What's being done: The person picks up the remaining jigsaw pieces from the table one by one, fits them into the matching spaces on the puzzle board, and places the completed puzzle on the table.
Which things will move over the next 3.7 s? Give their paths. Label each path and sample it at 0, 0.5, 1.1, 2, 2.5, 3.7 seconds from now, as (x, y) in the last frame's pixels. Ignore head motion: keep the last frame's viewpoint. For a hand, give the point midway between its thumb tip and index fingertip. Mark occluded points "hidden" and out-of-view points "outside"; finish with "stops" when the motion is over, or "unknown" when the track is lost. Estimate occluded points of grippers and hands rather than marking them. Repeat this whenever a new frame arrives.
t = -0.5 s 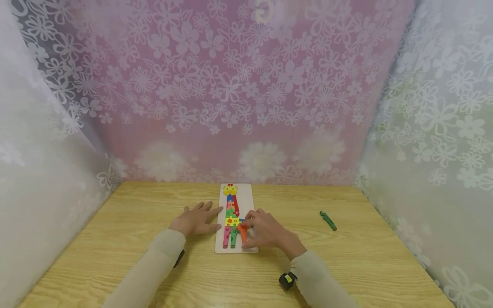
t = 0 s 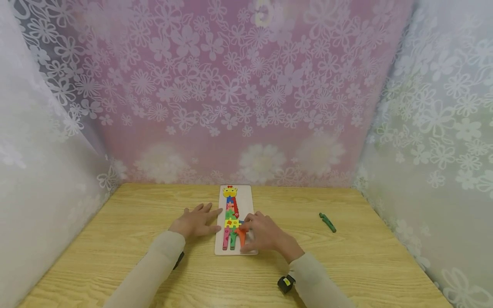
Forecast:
right hand: (244, 240) (243, 241) (243, 238) (246, 239) (246, 239) (268, 225)

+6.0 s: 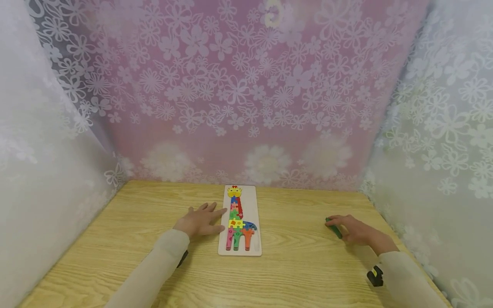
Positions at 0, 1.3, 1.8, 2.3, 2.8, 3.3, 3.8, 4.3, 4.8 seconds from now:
dark green giraffe leg puzzle piece: (335, 228) (329, 230) (313, 224) (298, 224) (290, 225) (279, 226) (271, 231) (268, 234) (261, 236)
right hand: (340, 232) (329, 230) (315, 226) (301, 226) (293, 226) (283, 229) (275, 234) (271, 236) (265, 238)

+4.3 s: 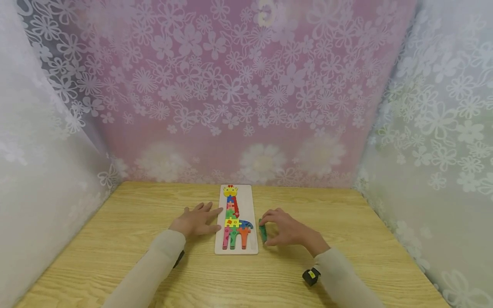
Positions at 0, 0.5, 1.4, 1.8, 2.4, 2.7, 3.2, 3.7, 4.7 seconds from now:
dark green giraffe leg puzzle piece: (263, 232) (257, 234) (253, 237) stops
right hand: (267, 235) (261, 236) (256, 240) stops

